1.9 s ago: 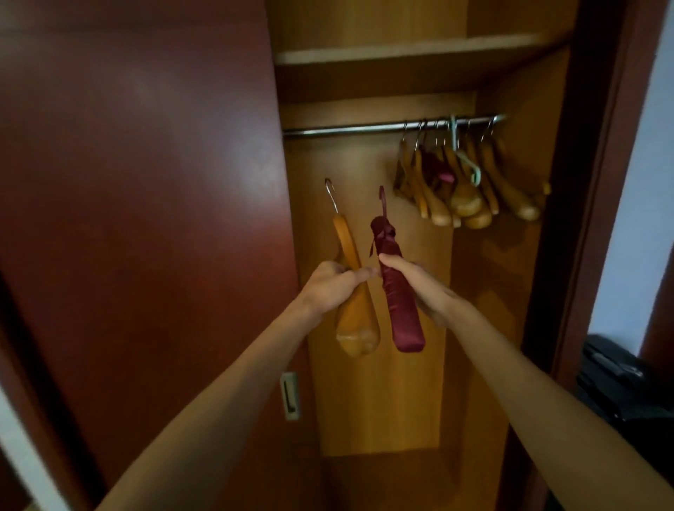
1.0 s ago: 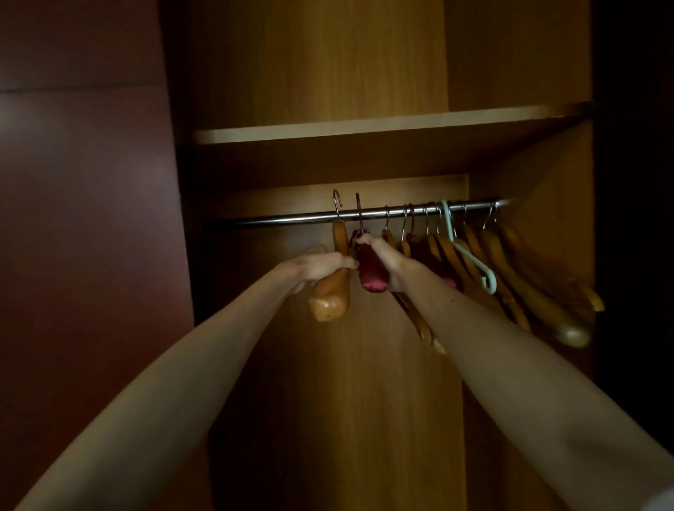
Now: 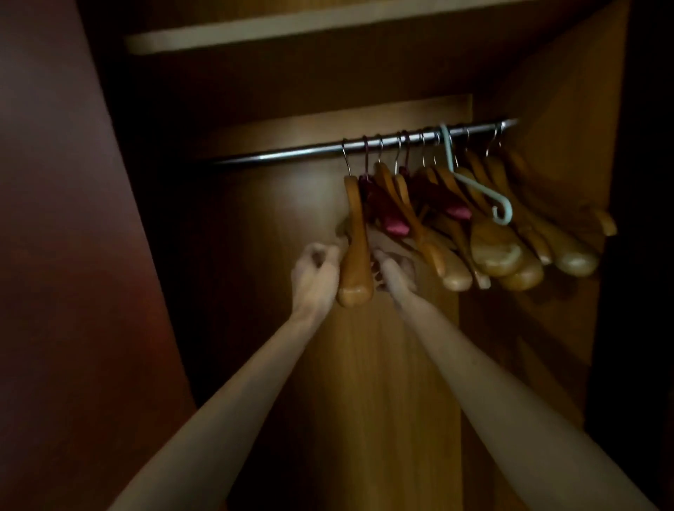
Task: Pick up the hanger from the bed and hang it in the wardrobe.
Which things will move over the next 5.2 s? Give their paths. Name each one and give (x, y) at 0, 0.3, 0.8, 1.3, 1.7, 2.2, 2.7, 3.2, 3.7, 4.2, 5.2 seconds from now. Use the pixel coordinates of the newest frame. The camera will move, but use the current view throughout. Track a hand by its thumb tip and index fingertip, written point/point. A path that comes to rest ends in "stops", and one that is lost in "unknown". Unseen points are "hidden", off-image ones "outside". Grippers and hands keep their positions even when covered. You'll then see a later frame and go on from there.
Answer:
left hand: (336, 243)/(341, 254) (394, 404)/(398, 411) outside outside unknown
right hand: (375, 246)/(367, 259) (398, 389)/(402, 404) outside outside unknown

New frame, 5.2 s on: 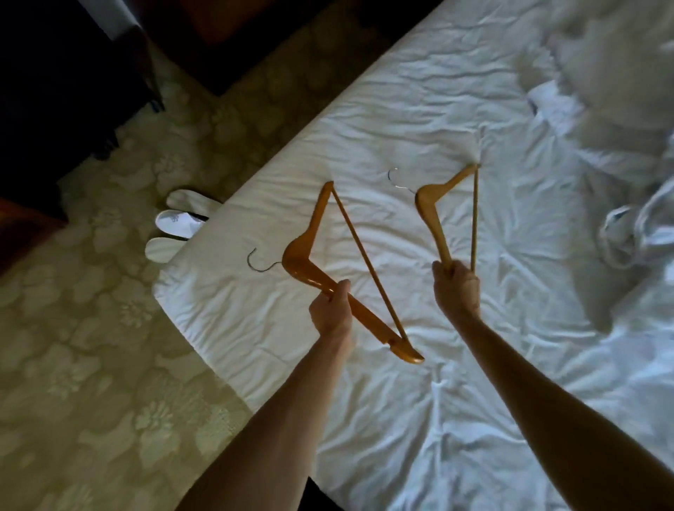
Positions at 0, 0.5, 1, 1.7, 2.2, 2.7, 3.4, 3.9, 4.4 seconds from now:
orange-brown wooden hanger: (321, 272) (228, 327) outside hidden hidden hidden hidden hidden hidden
light wooden hanger: (442, 216) (331, 269) outside outside hidden hidden hidden hidden hidden
left hand: (347, 280)/(352, 292) (234, 316)/(246, 344) unknown
right hand: (438, 261)/(440, 273) (316, 328)/(289, 346) unknown

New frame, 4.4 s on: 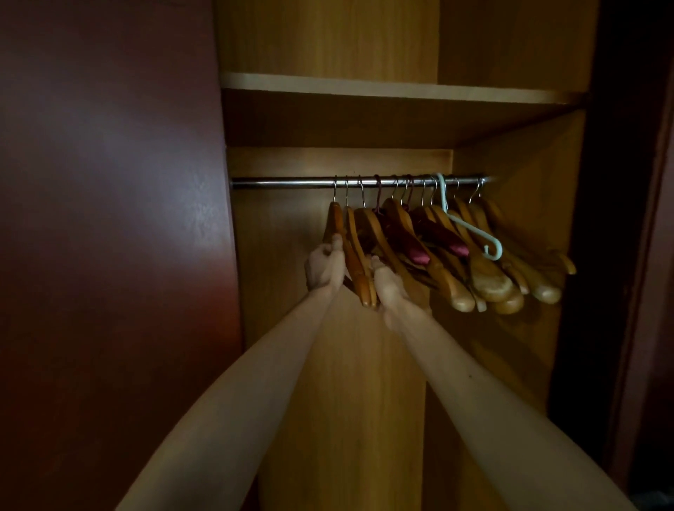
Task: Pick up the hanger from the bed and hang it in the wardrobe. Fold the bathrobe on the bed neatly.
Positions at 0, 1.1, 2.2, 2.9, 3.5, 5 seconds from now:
left hand: (338, 236)/(347, 253) outside unknown
right hand: (376, 266)/(363, 271) outside unknown

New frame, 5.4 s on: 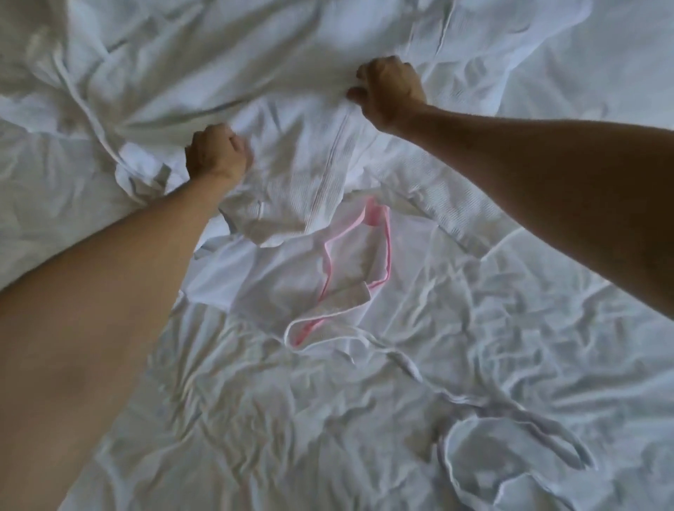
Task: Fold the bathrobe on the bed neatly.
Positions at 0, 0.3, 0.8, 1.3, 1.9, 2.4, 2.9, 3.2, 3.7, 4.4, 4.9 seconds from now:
white waffle bathrobe: (316, 90) (332, 103) (516, 218) (643, 299) (630, 246) (601, 236) (604, 248) (563, 304) (532, 336) (548, 311) (538, 308)
left hand: (229, 141)/(233, 148) (285, 186)/(238, 123) (527, 215)/(512, 225) outside (512, 276)/(474, 240) (482, 260)/(479, 224) (444, 267)/(452, 259) (401, 365)/(393, 361) (372, 388)/(362, 394) (444, 297)/(428, 290) (576, 403)/(548, 395)
right hand: (350, 91)/(363, 88) (400, 105)/(408, 130) outside outside (632, 261)/outside (551, 261)/(550, 244) (531, 284)/(527, 282) (458, 389)/(473, 408) (425, 404)/(433, 406) (447, 272)/(465, 273) (553, 389)/(563, 385)

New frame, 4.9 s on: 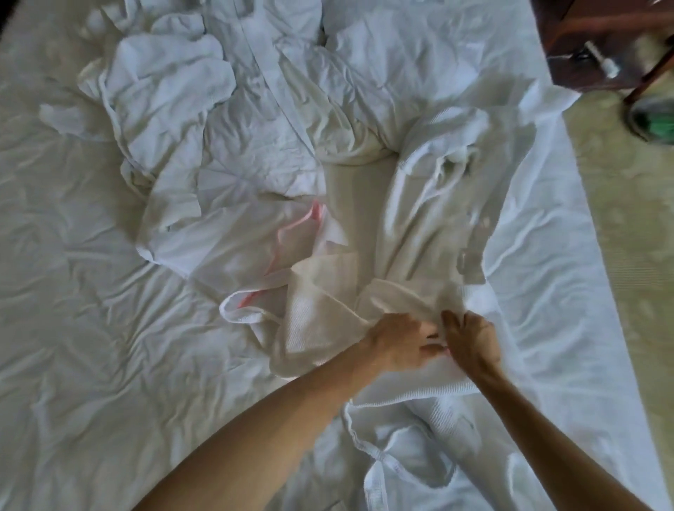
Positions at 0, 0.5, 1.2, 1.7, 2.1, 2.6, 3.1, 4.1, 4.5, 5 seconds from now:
white waffle bathrobe: (432, 284) (443, 280) (464, 262) (430, 271) (446, 267) (442, 269) (417, 287) (425, 316) (431, 313) (464, 303)
left hand: (444, 344)/(428, 343) (493, 228)/(511, 220) (414, 159)/(413, 139) (287, 280)/(274, 277) (400, 186)/(386, 180) (405, 186)/(410, 183) (317, 312)/(315, 307) (368, 335)/(352, 328) (474, 239)/(506, 238) (441, 177)/(409, 165)
right hand: (439, 348)/(446, 343) (486, 335)/(493, 359) (607, 288)/(598, 310) (598, 331)/(582, 355) (599, 302)/(598, 332) (585, 293)/(585, 318) (545, 333)/(545, 358) (533, 368)/(542, 393) (527, 369)/(537, 392) (628, 275)/(638, 286)

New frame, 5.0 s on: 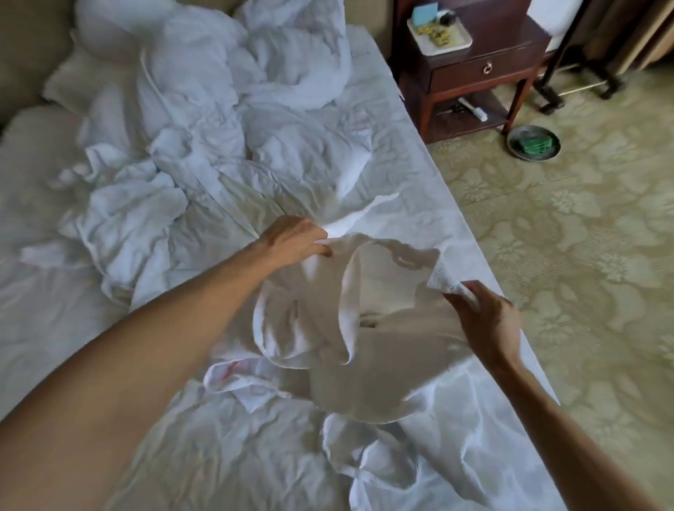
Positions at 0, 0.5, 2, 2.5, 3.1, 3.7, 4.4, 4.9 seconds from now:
white waffle bathrobe: (374, 332) (294, 277) hidden (337, 355) (367, 385) (372, 417) (352, 396) (413, 379)
left hand: (331, 253)/(309, 250) outside unknown
right hand: (446, 292)/(456, 297) outside unknown

